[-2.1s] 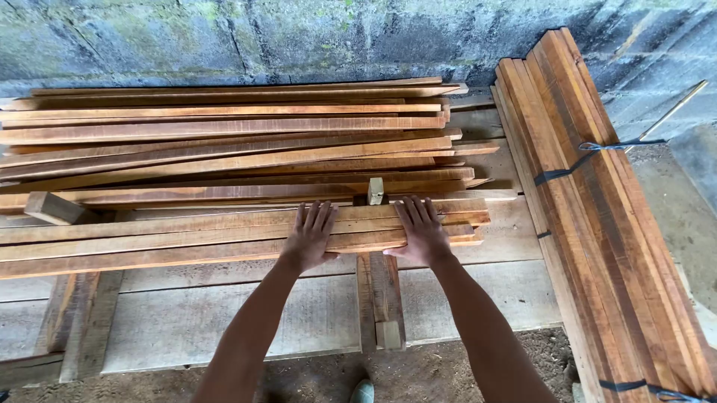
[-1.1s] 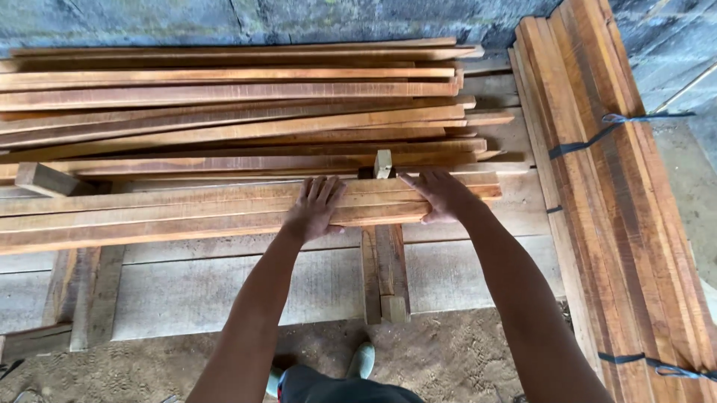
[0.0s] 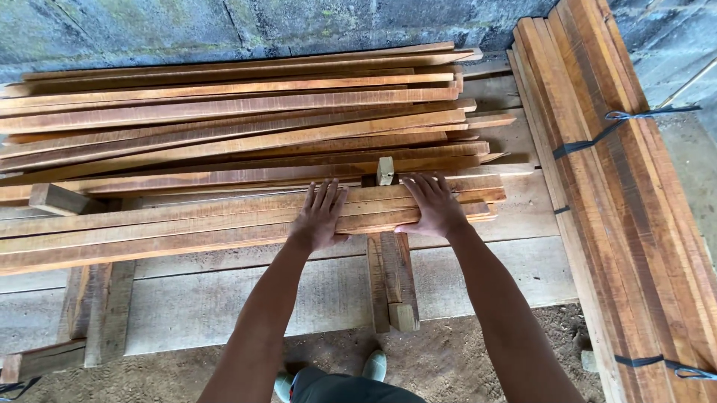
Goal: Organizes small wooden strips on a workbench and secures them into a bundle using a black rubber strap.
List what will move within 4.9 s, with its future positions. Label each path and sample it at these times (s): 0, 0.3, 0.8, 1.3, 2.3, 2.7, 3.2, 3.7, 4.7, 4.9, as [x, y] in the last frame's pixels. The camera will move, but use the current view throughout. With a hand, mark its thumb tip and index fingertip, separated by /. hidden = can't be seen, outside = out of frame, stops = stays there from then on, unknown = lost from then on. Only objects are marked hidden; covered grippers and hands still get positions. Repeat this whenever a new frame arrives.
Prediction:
stack of wooden strips: [247, 222] [249, 223] [248, 221] [230, 225] [214, 224] [212, 225] [209, 226] [201, 227] [211, 225] [211, 226]
left hand: [345, 238]/[346, 188] [347, 237]/[349, 187] [354, 239]/[351, 188] [338, 239]/[342, 190] [180, 256]/[170, 203] [181, 256]/[171, 203] [134, 264]/[121, 208] [133, 263]/[119, 210] [141, 259]/[122, 203] [142, 259]/[125, 204]
right hand: [398, 227]/[401, 178] [400, 224]/[395, 190] [366, 240]/[356, 189] [367, 236]/[355, 188] [295, 247]/[291, 190] [233, 249]/[212, 200] [224, 250]/[211, 202] [229, 252]/[216, 201] [138, 262]/[119, 207] [139, 261]/[120, 206]

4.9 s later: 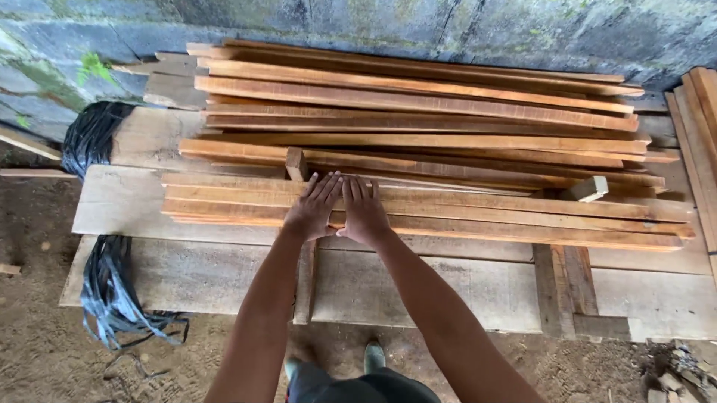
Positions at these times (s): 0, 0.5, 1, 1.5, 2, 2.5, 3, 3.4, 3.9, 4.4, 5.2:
stack of wooden strips: [419, 213] [410, 206] [399, 216] [396, 218] [404, 224] [400, 223] [410, 225] [405, 218] [409, 220] [405, 222] [411, 225]
left hand: [333, 233]/[340, 180] [323, 230]/[330, 184] [227, 234]/[231, 183] [228, 230]/[231, 186] [237, 226]/[234, 187] [231, 242]/[225, 199] [202, 234]/[181, 206] [198, 217]/[181, 205] stops
right hand: [342, 234]/[345, 181] [336, 236]/[338, 177] [332, 240]/[335, 183] [333, 242]/[339, 187] [340, 241]/[350, 186] [337, 240]/[348, 186] [340, 240]/[339, 194] [341, 230]/[338, 213] [340, 230]/[340, 217] stops

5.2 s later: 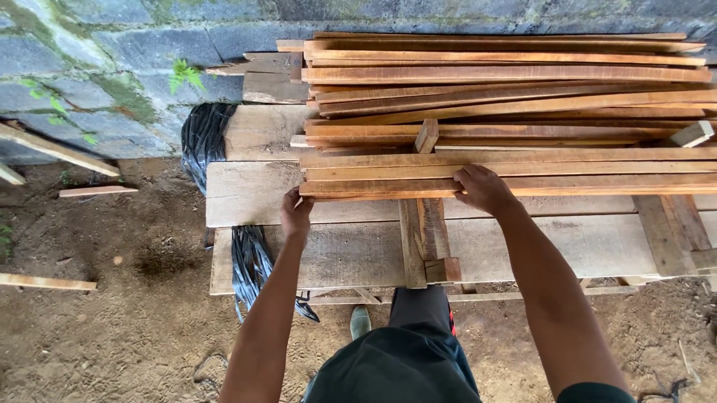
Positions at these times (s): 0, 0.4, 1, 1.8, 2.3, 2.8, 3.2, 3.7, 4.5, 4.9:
left hand: [313, 198]/[298, 187] [305, 200]/[295, 183] [300, 200]/[292, 184] [303, 196]/[295, 178] [289, 197]/[290, 174] [298, 184]/[297, 174] [301, 178]/[302, 175] [293, 173]/[298, 176] [286, 166]/[297, 167] [285, 169]/[289, 169]
right hand: [457, 194]/[459, 180] [457, 195]/[459, 178] [455, 196]/[458, 179] [449, 190]/[454, 181] [448, 189]/[453, 175] [447, 180]/[452, 166] [442, 179]/[451, 163] [432, 174]/[435, 158] stops

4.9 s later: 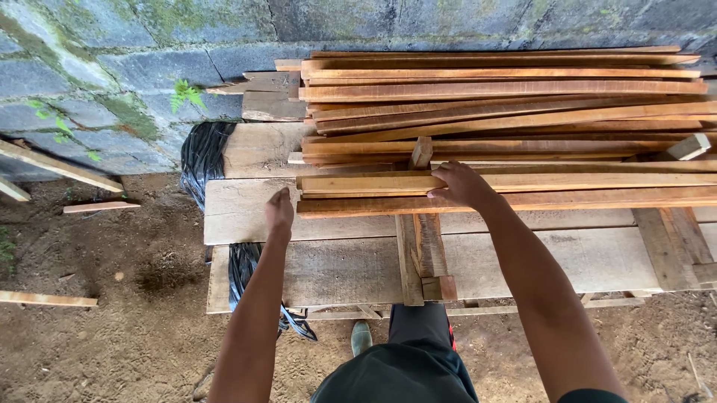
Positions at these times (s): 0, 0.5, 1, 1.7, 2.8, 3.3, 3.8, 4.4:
stack of wooden strips: [538, 186] [535, 186] [538, 186] [536, 187] [529, 177] stops
left hand: [286, 191]/[290, 190] [285, 194]/[297, 197] [278, 201]/[289, 190] [282, 202]/[292, 197] [288, 182]/[290, 172] [286, 180]/[288, 167] [290, 171]/[299, 179] [296, 164]/[306, 185]
right hand: [432, 195]/[434, 178] [421, 196]/[421, 180] [425, 196]/[423, 182] [425, 199]/[423, 185] [421, 175]/[422, 160] [402, 174]/[404, 159] [398, 176]/[400, 166] [395, 176]/[395, 168]

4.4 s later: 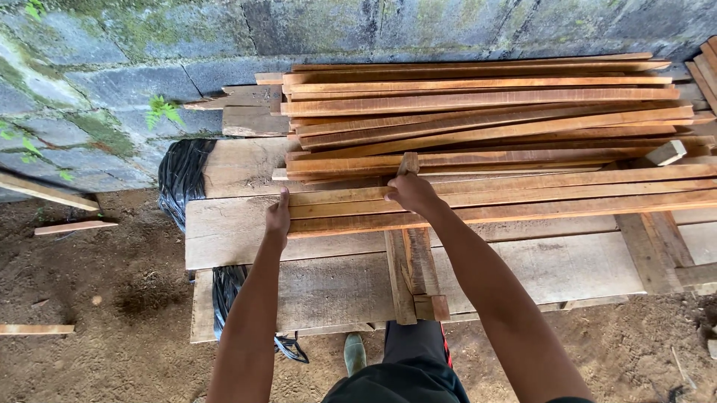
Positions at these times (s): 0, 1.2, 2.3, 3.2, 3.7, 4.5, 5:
left hand: [285, 189]/[296, 209] [265, 189]/[281, 199] [282, 204]/[290, 204] [287, 200]/[288, 198] [288, 201]/[292, 202] [289, 192]/[297, 200] [291, 203]/[296, 202]
right hand: [388, 199]/[387, 190] [393, 196]/[391, 187] [398, 196]/[394, 186] stops

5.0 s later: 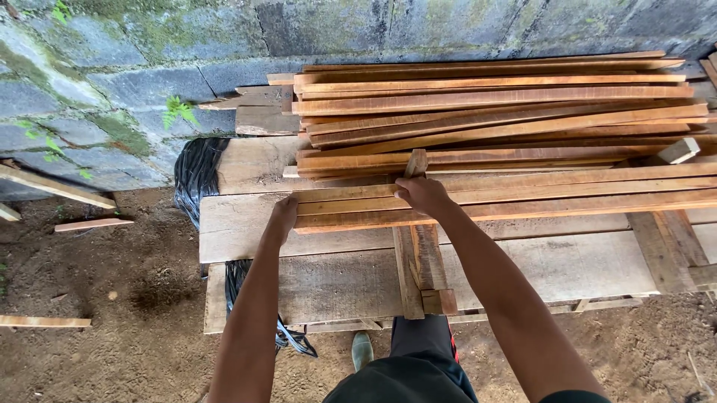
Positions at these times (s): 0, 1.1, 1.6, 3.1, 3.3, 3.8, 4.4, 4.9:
stack of wooden strips: [530, 193] [528, 187] [530, 189] [537, 191] [539, 191] [545, 193] [539, 192] [537, 192]
left hand: [294, 199]/[300, 199] [363, 232]/[368, 189] [379, 234]/[372, 185] [447, 221]/[447, 183] [475, 221]/[484, 183] [490, 220]/[497, 174] [478, 224]/[493, 173] [474, 224]/[489, 174]
right hand: [401, 194]/[394, 182] [432, 217]/[447, 176] [431, 218]/[445, 176] [554, 217]/[564, 171] [581, 217]/[587, 166] [596, 211]/[605, 172] [660, 211]/[628, 160] [648, 208]/[622, 162]

